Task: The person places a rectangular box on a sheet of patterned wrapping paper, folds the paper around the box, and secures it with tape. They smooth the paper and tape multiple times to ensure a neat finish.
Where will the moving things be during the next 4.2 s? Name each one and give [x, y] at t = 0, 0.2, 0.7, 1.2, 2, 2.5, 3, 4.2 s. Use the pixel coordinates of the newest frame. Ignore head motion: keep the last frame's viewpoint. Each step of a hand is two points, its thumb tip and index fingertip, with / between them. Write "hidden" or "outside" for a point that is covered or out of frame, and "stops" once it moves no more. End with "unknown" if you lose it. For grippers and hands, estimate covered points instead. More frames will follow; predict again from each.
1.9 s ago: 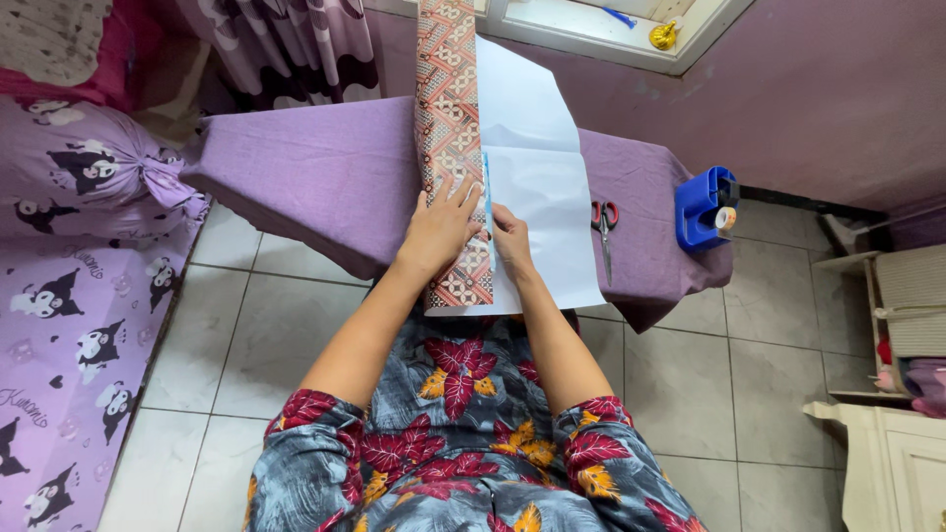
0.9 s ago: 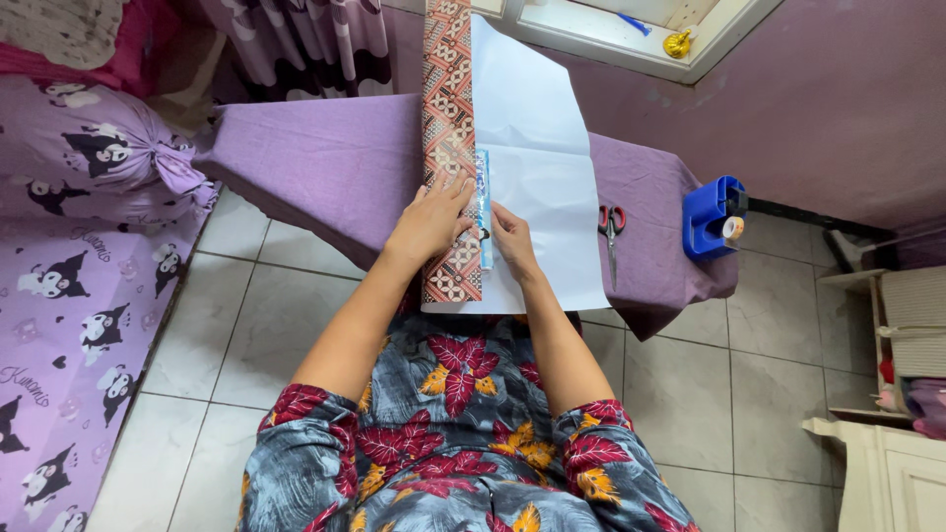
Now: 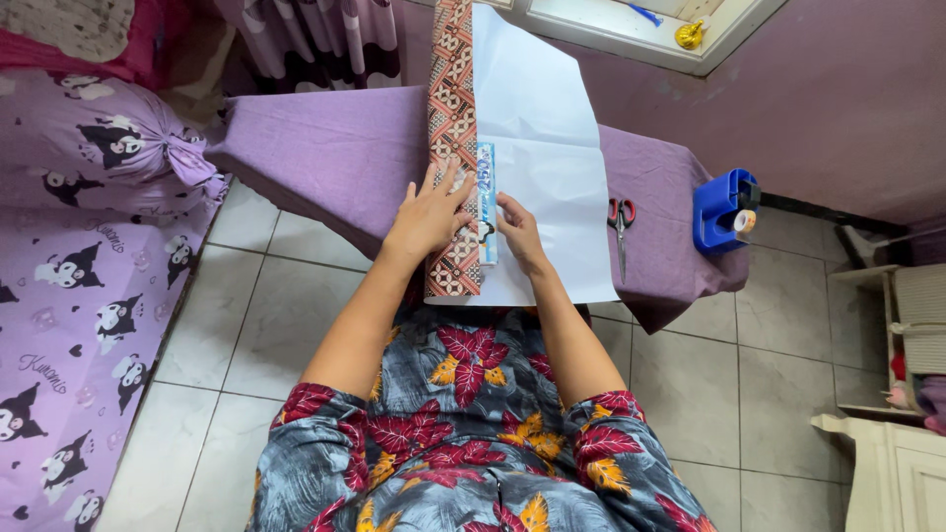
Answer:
patterned wrapping paper: [511, 160] [512, 160] [519, 158] [521, 163] [556, 159] [558, 155] [554, 159] [551, 161]
light blue rectangular box: [483, 204] [484, 204] [489, 202] [492, 204] [528, 200] [529, 193] [524, 198] [519, 197]
left hand: [471, 218]/[472, 175] [472, 220]/[474, 177] [470, 212]/[497, 182] [476, 211]/[505, 192] [511, 206]/[541, 186] [514, 204]/[509, 164] [508, 209]/[505, 167] [502, 233]/[508, 178]
right hand: [493, 213]/[487, 198] [492, 213]/[487, 198] [497, 215]/[492, 197] [599, 169]/[614, 181] [612, 181]/[623, 171] [530, 213]/[527, 204] [527, 217]/[523, 209] [525, 214]/[519, 212]

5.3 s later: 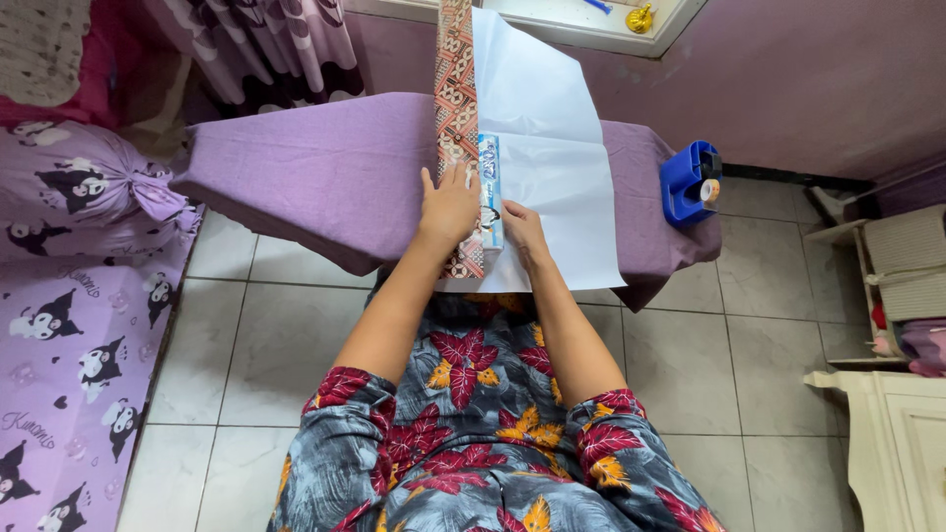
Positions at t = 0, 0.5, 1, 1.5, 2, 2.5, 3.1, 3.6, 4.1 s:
light blue rectangular box: [488, 191] [493, 187] [483, 169] stops
blue tape dispenser: [689, 185] [689, 185] [689, 185] [678, 178] [646, 177] [636, 184] stops
small roll of clear tape: [709, 191] [709, 191] [709, 191] [709, 191] [653, 189] stops
left hand: [470, 209]/[472, 172] [490, 209]/[481, 187] [524, 224]/[499, 174] [518, 227]/[496, 184] [525, 224]/[503, 183] [521, 230]/[501, 188] [519, 231]/[498, 191] unknown
right hand: [496, 206]/[490, 204] [514, 211]/[513, 202] [672, 225]/[693, 228] [669, 204]/[689, 205] [630, 208]/[653, 207] [648, 183]/[648, 199] [647, 195]/[639, 197] [645, 194]/[654, 179] [649, 196]/[656, 185]

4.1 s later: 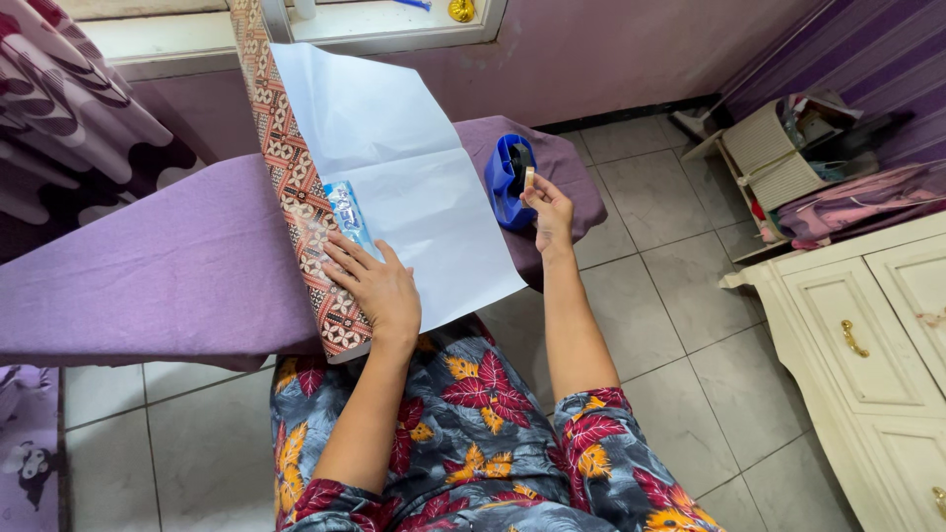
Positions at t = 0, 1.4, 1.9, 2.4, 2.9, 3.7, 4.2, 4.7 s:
light blue rectangular box: [350, 222] [347, 220] [350, 222] [349, 218] [349, 217] [347, 219] [348, 218] [359, 239]
left hand: [409, 271]/[371, 238] [405, 269]/[368, 237] [407, 269]/[370, 238] [407, 268]/[369, 238] [405, 268]/[369, 238] [405, 269]/[369, 240] [402, 264]/[368, 232] [338, 241]/[339, 234]
right hand: [525, 188]/[529, 175] [519, 189]/[519, 185] [524, 189]/[523, 197] [523, 196]/[524, 190] [522, 197]/[522, 189] [526, 211]/[536, 210] [528, 218]/[534, 209] [449, 230]/[458, 209]

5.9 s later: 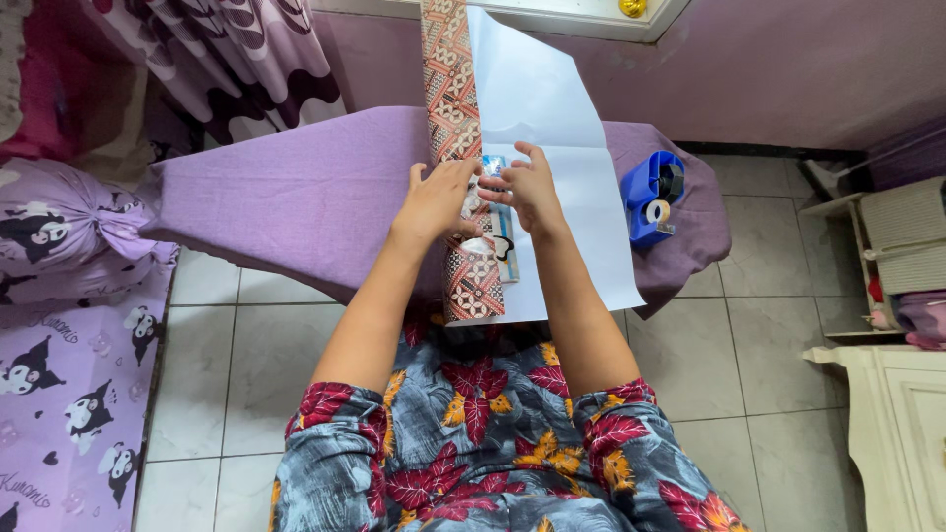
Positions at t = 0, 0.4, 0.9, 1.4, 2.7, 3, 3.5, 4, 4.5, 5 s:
left hand: [477, 236]/[477, 168] [475, 239]/[480, 172] [473, 245]/[479, 175] [475, 227]/[489, 201] [660, 218]/[656, 221] [665, 216]/[662, 210] [658, 234]/[660, 221] [651, 234]/[633, 219] [615, 274]/[619, 259] [500, 262]/[497, 221]
right hand: [507, 176]/[521, 146] [510, 169]/[515, 151] [515, 175]/[512, 171] [539, 207]/[538, 189] [649, 227]/[667, 213] [660, 229]/[677, 219] [657, 245]/[666, 242] [659, 251]/[667, 241] [613, 264]/[625, 253] [523, 252]/[545, 209]

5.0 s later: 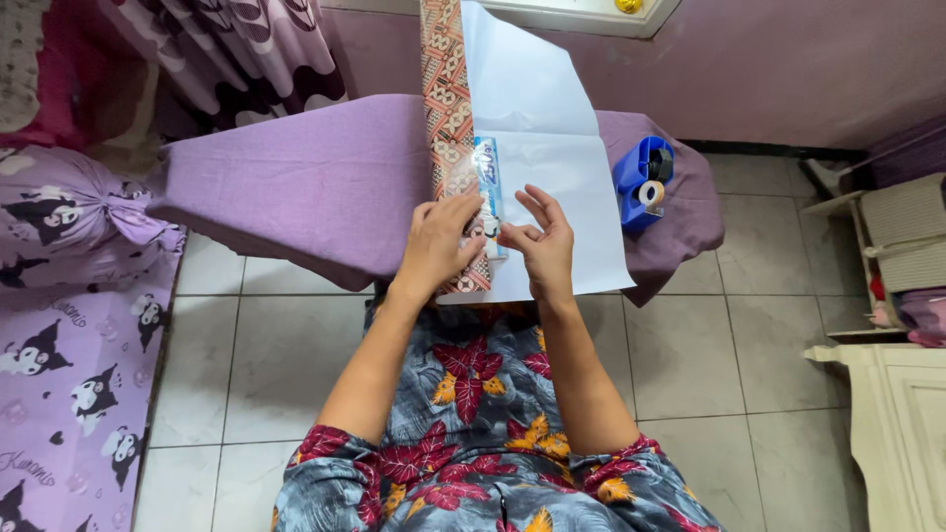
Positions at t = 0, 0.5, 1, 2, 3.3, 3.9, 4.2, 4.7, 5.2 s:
patterned wrapping paper: [520, 157] [515, 157] [518, 160] [520, 164] [510, 162] [513, 151] [517, 154] [508, 153] [499, 157]
light blue rectangular box: [488, 198] [482, 195] [482, 197] [487, 214] [503, 196] [498, 188] [505, 186] [504, 177] [534, 168]
left hand: [482, 238]/[479, 198] [482, 255]/[474, 195] [483, 258]/[478, 213] [497, 286]/[492, 227] [504, 205]/[494, 207] [493, 214]/[489, 207] [494, 217]/[490, 207] [503, 182]/[499, 167] [536, 148]/[506, 121]
right hand: [504, 229]/[527, 189] [498, 229]/[511, 203] [501, 233]/[509, 207] [515, 229]/[516, 214] [596, 225]/[615, 229] [613, 214]/[619, 227] [614, 216]/[620, 230] [611, 235]/[613, 237] [586, 265]/[582, 250]

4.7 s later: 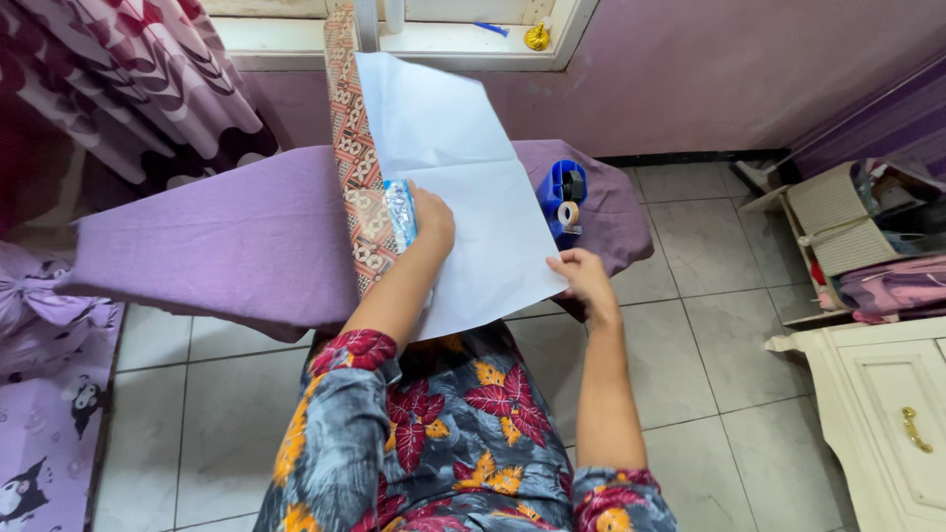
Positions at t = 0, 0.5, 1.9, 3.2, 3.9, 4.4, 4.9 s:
patterned wrapping paper: [440, 192] [431, 197] [408, 174] [372, 175] [359, 174] stops
light blue rectangular box: [401, 232] [421, 222] [421, 222] hidden hidden hidden hidden
left hand: [441, 221]/[435, 207] [467, 184]/[434, 162] [450, 27]/[430, 70] [367, 218]/[368, 219] [358, 228]/[358, 225] stops
right hand: [550, 260]/[553, 261] [527, 295]/[521, 280] [458, 309]/[456, 279] [395, 339]/[377, 324] [390, 365]/[399, 302] [411, 256]/[420, 215] [367, 290]/[372, 238]

